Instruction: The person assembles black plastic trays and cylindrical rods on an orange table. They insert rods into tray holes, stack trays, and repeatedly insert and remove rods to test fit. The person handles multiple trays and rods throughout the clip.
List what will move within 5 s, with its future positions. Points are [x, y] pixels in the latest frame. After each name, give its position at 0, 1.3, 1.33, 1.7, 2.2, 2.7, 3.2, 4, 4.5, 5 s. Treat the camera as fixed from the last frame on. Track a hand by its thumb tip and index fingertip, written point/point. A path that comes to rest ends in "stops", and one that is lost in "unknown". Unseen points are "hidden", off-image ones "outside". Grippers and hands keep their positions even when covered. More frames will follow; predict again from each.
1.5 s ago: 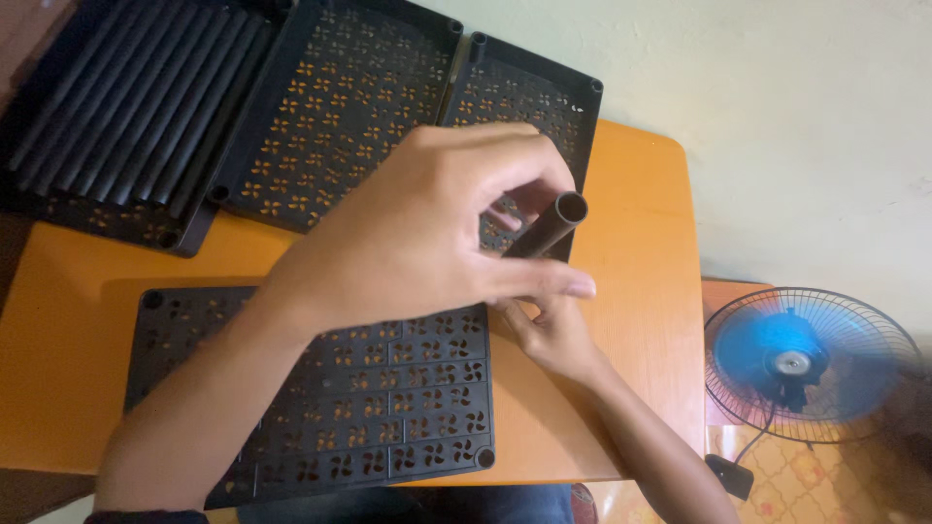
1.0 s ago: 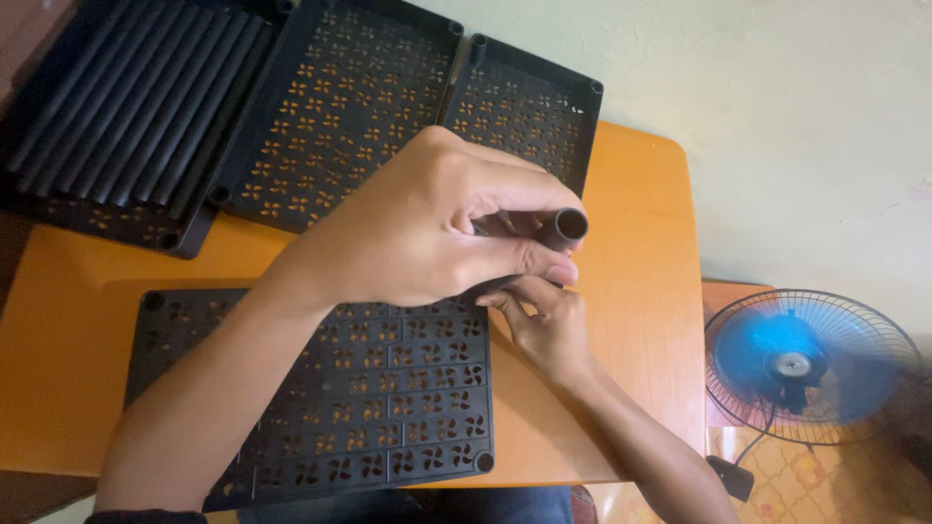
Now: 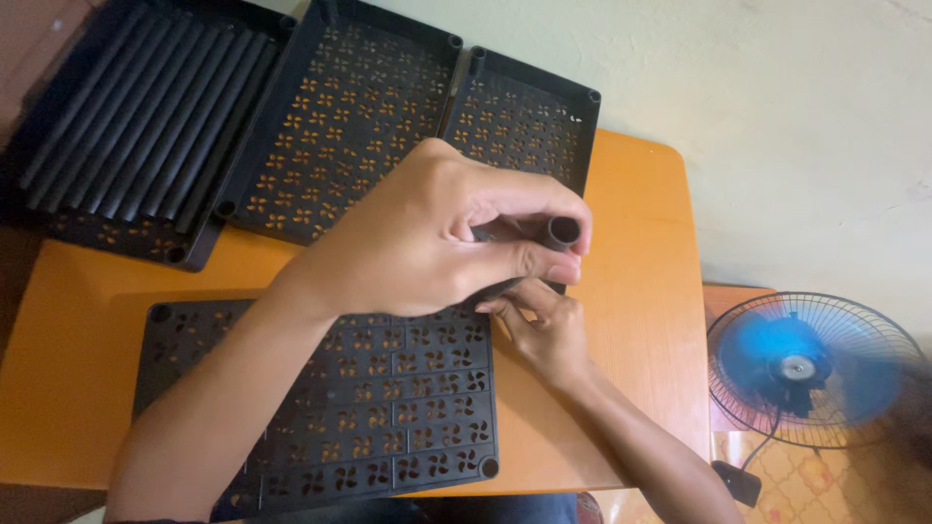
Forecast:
left hand: [574, 267]/[585, 249] [625, 182]/[543, 264] [618, 179]/[543, 262] [635, 254]/[562, 270] [621, 320]/[575, 237] [544, 288]/[558, 254] [577, 292]/[548, 237] [570, 298]/[561, 247] [562, 278]/[582, 254] [578, 291]/[550, 242]

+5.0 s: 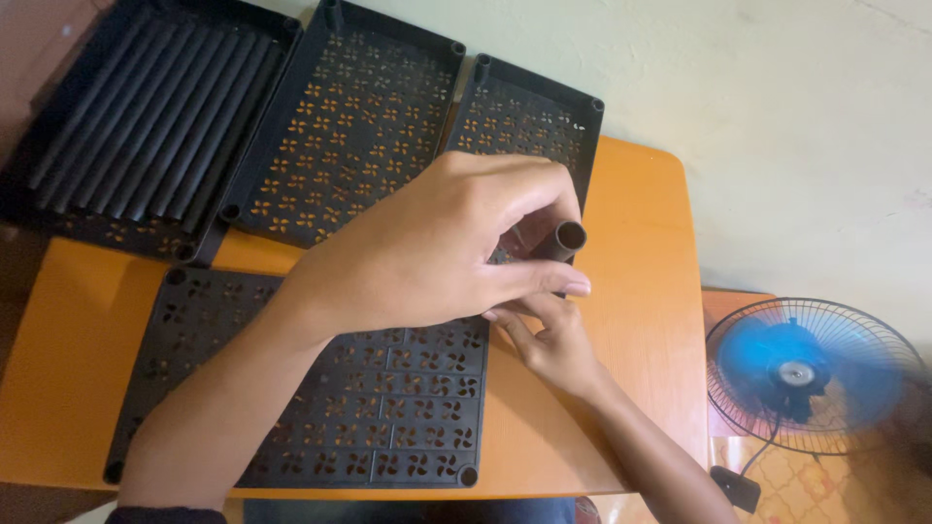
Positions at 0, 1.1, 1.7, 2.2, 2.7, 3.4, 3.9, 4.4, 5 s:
black perforated plastic tray: [306, 376] [306, 376] [306, 376] [306, 376] [308, 389] [311, 384] [334, 385] stops
left hand: [575, 294]/[548, 244] [580, 297]/[559, 243] [563, 294]/[578, 270] [534, 311]/[534, 211] [343, 399]/[327, 335] [299, 470]/[283, 385] [179, 313]/[160, 282] [189, 223]/[188, 209] [200, 217]/[200, 202]
right hand: [497, 315]/[494, 303] [496, 306]/[495, 303] [488, 309]/[491, 294] [498, 297]/[514, 279] [424, 409]/[436, 362] [371, 430]/[379, 387] [266, 325]/[264, 277] [266, 217]/[237, 178] [244, 222]/[241, 177]

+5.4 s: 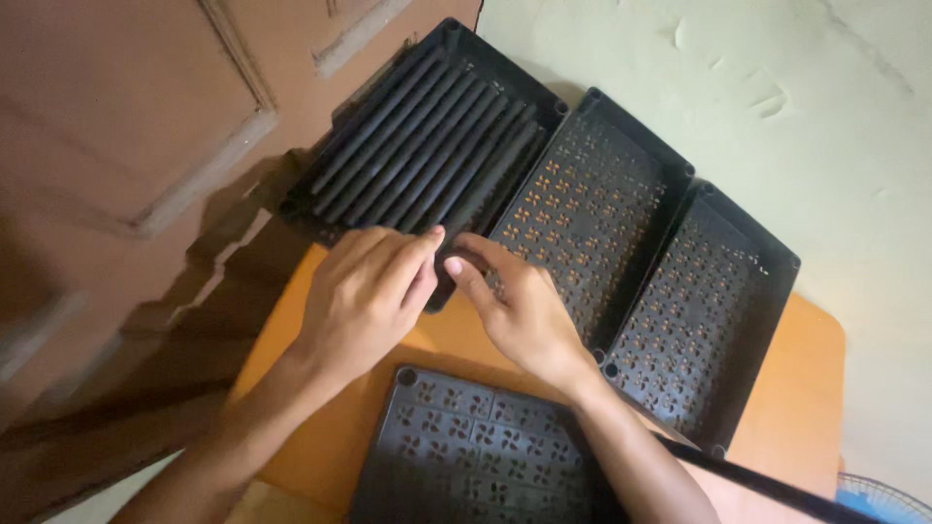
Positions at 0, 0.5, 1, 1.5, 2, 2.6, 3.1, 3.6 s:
black plastic rod: [470, 169] [448, 244] [455, 340] [531, 483] outside outside outside outside
left hand: [430, 259]/[438, 232] [426, 440]/[417, 439] outside/[456, 513] outside outside outside outside outside
right hand: [459, 267]/[468, 243] [446, 360]/[449, 298] [467, 503]/[462, 432] outside/[534, 502] outside outside outside outside

